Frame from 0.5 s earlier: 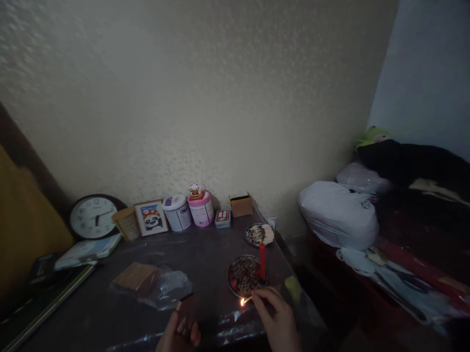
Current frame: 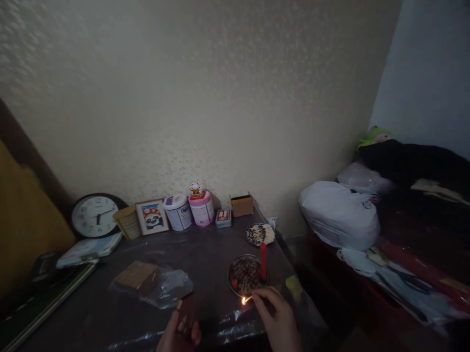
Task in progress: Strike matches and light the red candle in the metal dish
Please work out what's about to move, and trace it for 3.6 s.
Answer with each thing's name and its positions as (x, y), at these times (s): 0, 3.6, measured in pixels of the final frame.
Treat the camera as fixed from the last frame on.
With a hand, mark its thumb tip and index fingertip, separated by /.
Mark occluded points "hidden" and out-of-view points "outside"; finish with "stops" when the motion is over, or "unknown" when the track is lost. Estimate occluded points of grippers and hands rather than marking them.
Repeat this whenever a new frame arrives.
wooden matchstick: (249, 298) (237, 274)
right hand: (255, 294)/(251, 296) (245, 275)/(241, 278)

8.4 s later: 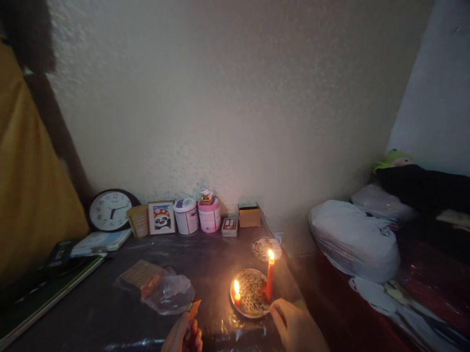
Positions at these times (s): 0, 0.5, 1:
wooden matchstick: (265, 311) (264, 302) (321, 302)
right hand: (271, 308)/(281, 328) (271, 296)/(275, 317) (292, 293)/(299, 323)

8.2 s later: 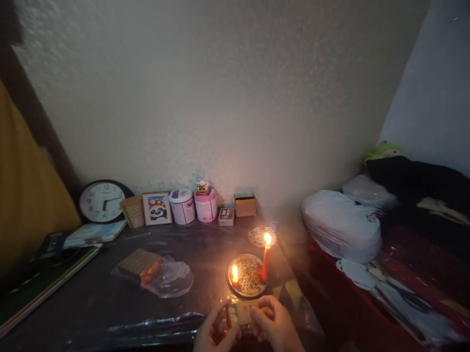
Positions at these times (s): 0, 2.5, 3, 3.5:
small matchbox: (242, 314) (239, 334) (239, 335) hidden
right hand: (249, 303)/(254, 308) (241, 339)/(242, 349) (243, 337)/(247, 349) (250, 311)/(249, 319)

